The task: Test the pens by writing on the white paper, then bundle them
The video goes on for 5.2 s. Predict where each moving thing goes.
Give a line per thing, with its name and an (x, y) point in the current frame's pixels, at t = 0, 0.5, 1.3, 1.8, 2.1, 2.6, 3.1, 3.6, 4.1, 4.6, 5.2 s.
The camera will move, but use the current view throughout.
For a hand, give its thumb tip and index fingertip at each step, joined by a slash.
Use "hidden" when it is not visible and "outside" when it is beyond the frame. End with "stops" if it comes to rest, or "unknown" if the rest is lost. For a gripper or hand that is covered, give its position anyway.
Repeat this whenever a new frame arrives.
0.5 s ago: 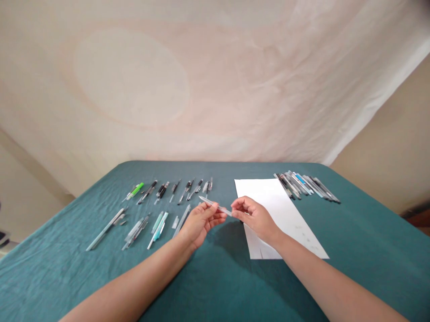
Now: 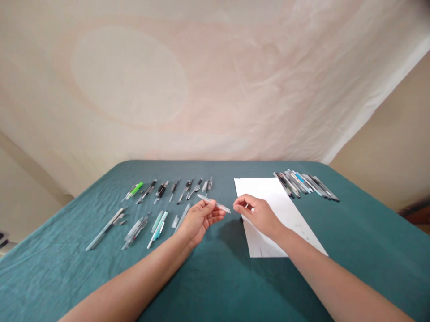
right hand: (236, 208)/(235, 208) (239, 222)/(241, 222) (233, 215)/(235, 210) (233, 214)/(233, 211) (235, 212)/(234, 210) (235, 210)/(236, 208) (236, 210)/(236, 215) (235, 212)/(235, 212) (234, 214)/(234, 212) (235, 213)/(233, 214) (234, 212)/(233, 226)

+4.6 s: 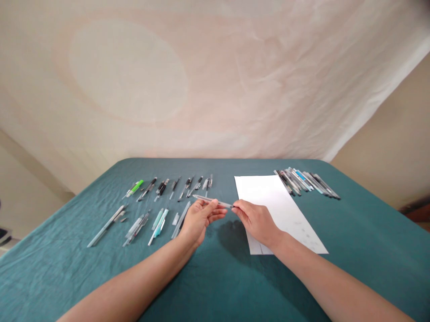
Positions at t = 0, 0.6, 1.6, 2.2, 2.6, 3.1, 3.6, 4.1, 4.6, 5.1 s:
translucent gel pen: (214, 200) (213, 199) (213, 199) (248, 223) (287, 202) (281, 205) stops
small black pen end plug: hidden hidden (232, 210) (263, 240) (307, 201) (299, 201) stops
left hand: (219, 201)/(216, 203) (218, 201)/(215, 203) (218, 201)/(216, 203) (240, 223)/(245, 229) (250, 274)/(260, 242) (249, 270)/(259, 241) unknown
right hand: (236, 210)/(234, 211) (234, 209)/(233, 223) (233, 209)/(235, 220) (237, 215)/(228, 208) (269, 201)/(265, 201) (269, 207)/(268, 209) stops

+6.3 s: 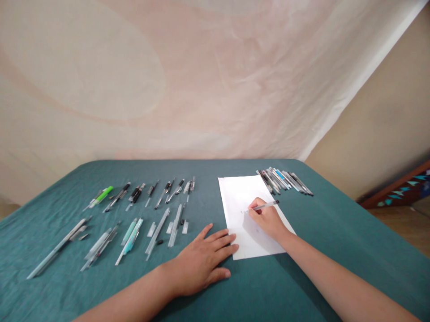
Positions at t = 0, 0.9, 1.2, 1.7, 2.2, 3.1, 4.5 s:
translucent gel pen: (262, 207) (263, 206) (265, 206) (261, 204) (255, 201) (237, 224) (232, 227)
clear pen cap: (185, 227) (185, 227) (185, 227) (187, 232) (204, 232) (211, 227) (218, 227)
right hand: (251, 211)/(251, 212) (252, 211)/(252, 212) (253, 208)/(252, 210) (258, 201)/(248, 199) (258, 203)/(248, 196) (243, 226)/(235, 224) (239, 230)/(231, 227)

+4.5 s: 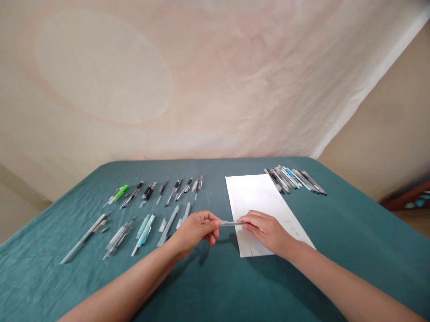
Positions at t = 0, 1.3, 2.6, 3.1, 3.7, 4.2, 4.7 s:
translucent gel pen: (239, 224) (315, 182) stops
translucent gel pen: (186, 215) (186, 215) hidden (184, 217) (176, 210) (196, 209) (194, 210)
thin black ink refill: hidden hidden (199, 227) (201, 226) (220, 205) (227, 226) (230, 227)
small black pen end plug: (190, 218) (190, 218) (203, 228) stops
left hand: (221, 222)/(220, 226) (223, 240)/(226, 244) (204, 220)/(197, 223) (195, 203)/(191, 213) (191, 198)/(193, 204) (198, 203)/(202, 204) (199, 202)/(202, 205)
right hand: (246, 227)/(238, 224) (326, 190)/(327, 190) (276, 184)/(269, 183) (209, 217)/(207, 217) (221, 207)/(217, 208) (223, 229)/(215, 224) (222, 226)/(211, 223)

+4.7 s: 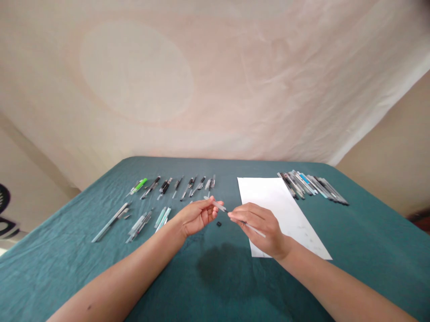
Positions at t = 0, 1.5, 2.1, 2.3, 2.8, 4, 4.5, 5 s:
small black pen end plug: (219, 224) hidden (233, 207) stops
left hand: (214, 199)/(217, 201) (212, 198)/(219, 201) (214, 200)/(214, 202) (215, 200)/(216, 202) (216, 203)/(218, 204) (218, 202)/(224, 207) stops
right hand: (238, 223)/(229, 218) (224, 227)/(222, 226) (234, 211)/(234, 207) (233, 212)/(234, 209) (234, 213)/(234, 211) (235, 212)/(236, 213) (235, 213)/(236, 211) (238, 209)/(237, 218)

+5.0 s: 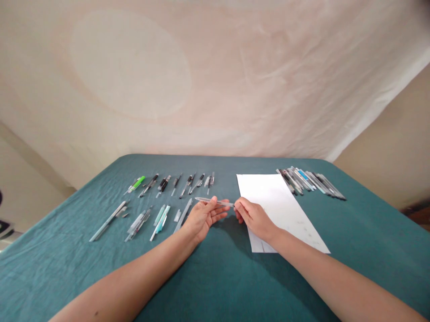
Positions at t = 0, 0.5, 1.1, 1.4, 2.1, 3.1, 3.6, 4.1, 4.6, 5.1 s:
left hand: (219, 198)/(226, 202) (219, 198)/(225, 202) (219, 198)/(226, 202) (218, 198)/(225, 202) (218, 198)/(224, 202) (219, 198)/(225, 202) (218, 197)/(225, 201) (219, 198)/(223, 202) (217, 198)/(220, 203) (218, 198)/(218, 202)

